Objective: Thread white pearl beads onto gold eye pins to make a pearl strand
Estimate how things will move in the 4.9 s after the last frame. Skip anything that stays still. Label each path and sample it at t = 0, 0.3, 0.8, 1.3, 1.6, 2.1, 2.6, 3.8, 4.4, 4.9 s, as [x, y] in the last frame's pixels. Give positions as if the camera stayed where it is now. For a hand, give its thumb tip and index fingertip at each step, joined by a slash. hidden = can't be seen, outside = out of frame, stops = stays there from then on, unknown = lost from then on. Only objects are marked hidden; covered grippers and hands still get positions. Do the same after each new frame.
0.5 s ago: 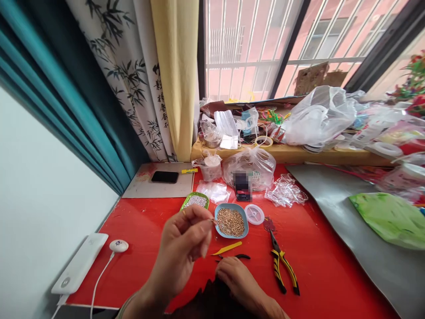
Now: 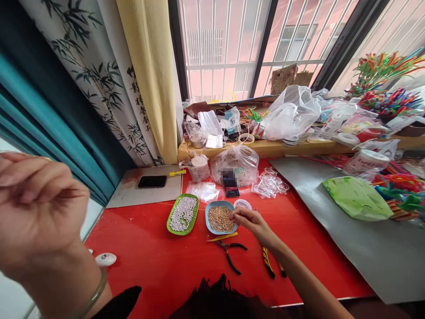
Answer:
yellow and black pliers: [267, 258] [267, 258] [264, 242] [267, 233] [275, 221] stops
black wire cutters: [228, 250] [228, 250] [228, 250] [228, 250] [228, 250] [228, 250] [247, 252] [196, 193] [235, 165] [188, 192]
yellow tweezers: [224, 237] [224, 237] [224, 237] [224, 237] [224, 237] [224, 237] [243, 232] [248, 233] stops
thin beading wire with gold end: [214, 209] [219, 207] [162, 199] [193, 199] [183, 193] [173, 182] [167, 170] [161, 186] [150, 214] [180, 200]
right hand: [233, 216]/[229, 221] [227, 203]/[225, 203] [262, 251]/[266, 250] [266, 239]/[266, 236] [272, 226]/[276, 220] [248, 252]/[249, 245] [246, 260]/[247, 249] [204, 202]/[181, 191] [243, 170]/[228, 172] [203, 194]/[190, 199]

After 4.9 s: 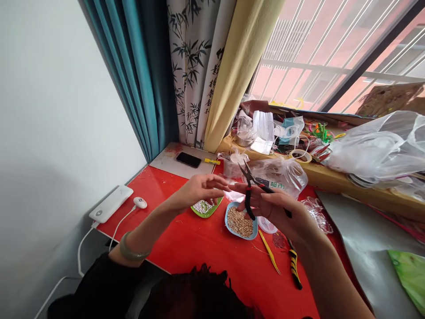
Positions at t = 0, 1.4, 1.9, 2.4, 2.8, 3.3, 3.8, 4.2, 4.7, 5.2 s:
black wire cutters: [252, 185] [282, 207] hidden hidden [281, 245] [292, 239] [297, 237] [303, 244] [304, 280] [351, 266]
thin beading wire with gold end: [228, 188] [242, 180] [253, 204] [256, 215] [237, 237] [240, 244] [246, 244] [253, 248] [243, 230] [242, 235]
left hand: [222, 195]/[226, 185] [243, 179]/[240, 181] [256, 203]/[251, 204] [257, 216]/[254, 215] [238, 236]/[236, 238] [244, 245]/[235, 244] [246, 243]/[241, 245] [252, 248]/[247, 249] [242, 227]/[238, 231] [242, 230]/[238, 234]
right hand: [262, 193]/[245, 192] [266, 221]/[253, 204] [262, 235]/[253, 209] [254, 242]/[247, 233] [234, 246]/[238, 256] [248, 264]/[249, 274] [246, 279]/[241, 266] [253, 273]/[251, 284] outside/[250, 293] [324, 262]/[332, 260]

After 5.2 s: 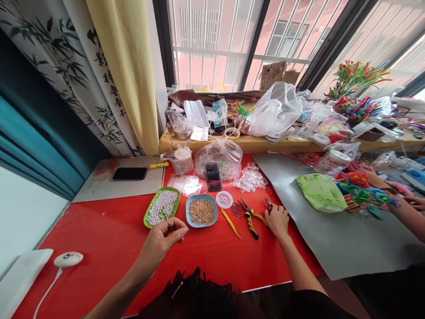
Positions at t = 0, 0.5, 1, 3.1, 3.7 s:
yellow and black pliers: [250, 214] [250, 212] [258, 215] [298, 242] hidden
thin beading wire with gold end: [189, 230] [193, 230] [182, 224] [227, 201] [215, 200]
left hand: [186, 227]/[185, 232] [192, 227]/[190, 233] [182, 222]/[180, 226] [229, 202]/[229, 200] [213, 198]/[210, 202]
right hand: [265, 207]/[270, 202] [249, 218]/[254, 212] [256, 214]/[255, 214] [298, 256]/[272, 243] [291, 310]/[239, 259]

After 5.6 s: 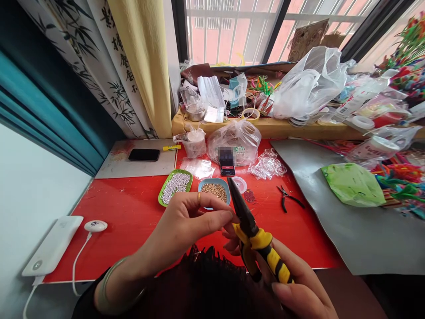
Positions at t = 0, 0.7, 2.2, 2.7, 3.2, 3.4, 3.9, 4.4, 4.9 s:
yellow and black pliers: [254, 237] [255, 234] [275, 200] [270, 193] stops
thin beading wire with gold end: [233, 215] [236, 220] [201, 204] [179, 186] [188, 224] [187, 226] [193, 217] [200, 193] [197, 204]
left hand: [233, 213]/[237, 219] [232, 218]/[239, 214] [196, 172]/[197, 174] [170, 136]/[171, 139] [128, 110]/[118, 111] [93, 96]/[79, 86] [122, 114]/[116, 116] [203, 187]/[203, 189] [181, 170]/[184, 171]
right hand: [277, 279]/[248, 232] [246, 256]/[246, 242] [266, 197]/[266, 196] [237, 187]/[236, 183] [195, 230]/[192, 234] [199, 240]/[198, 252] [202, 224]/[204, 227] [196, 195]/[195, 191] [197, 199]/[201, 207]

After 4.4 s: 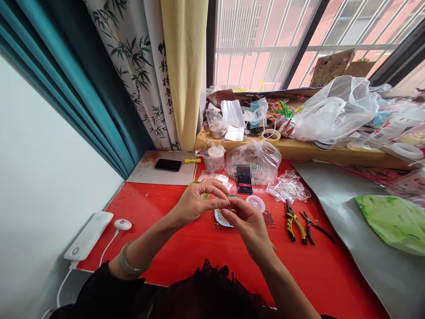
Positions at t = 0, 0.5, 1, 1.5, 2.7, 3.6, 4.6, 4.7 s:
thin beading wire with gold end: [224, 206] [218, 217] [227, 229] [226, 224] [225, 236] [219, 221] [235, 244] [235, 240]
white pearl bead: hidden hidden hidden [205, 193] [219, 229] [211, 206] [233, 238] [235, 241]
left hand: [228, 202]/[227, 204] [204, 183]/[205, 184] [200, 200]/[199, 196] [206, 192]/[208, 194] [222, 234]/[218, 230] [210, 204]/[206, 203] [234, 237]/[231, 233] [235, 240]/[232, 237]
right hand: [220, 208]/[219, 204] [219, 212]/[222, 220] [226, 223]/[228, 231] [230, 224]/[229, 230] [234, 241]/[230, 249] [228, 233]/[223, 234] [259, 149]/[256, 154] [266, 142]/[262, 147]

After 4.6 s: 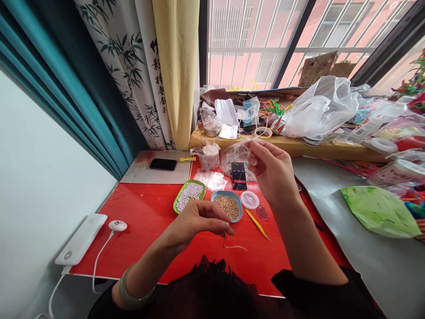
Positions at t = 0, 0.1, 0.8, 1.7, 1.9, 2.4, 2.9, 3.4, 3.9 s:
thin beading wire with gold end: [232, 232] [231, 229] [224, 212] [230, 219] [228, 217] [235, 224] [235, 215] [238, 217] [241, 224]
white pearl bead: [230, 228] [231, 230] [220, 203] [228, 217] [225, 213] [234, 220] [233, 221] [230, 222] [233, 230]
left hand: [231, 227]/[227, 223] [232, 230]/[228, 227] [223, 198]/[215, 202] [232, 217]/[225, 216] [227, 214]/[222, 213] [237, 216]/[235, 215] [237, 220]/[232, 221] [233, 226]/[228, 221] [233, 230]/[234, 230]
right hand: [252, 143]/[249, 148] [258, 137]/[255, 142] [223, 217]/[222, 213] [231, 219]/[227, 219] [227, 224]/[228, 214] [226, 203]/[225, 212] [244, 179]/[241, 187] [293, 167]/[293, 172] [334, 177]/[336, 180]

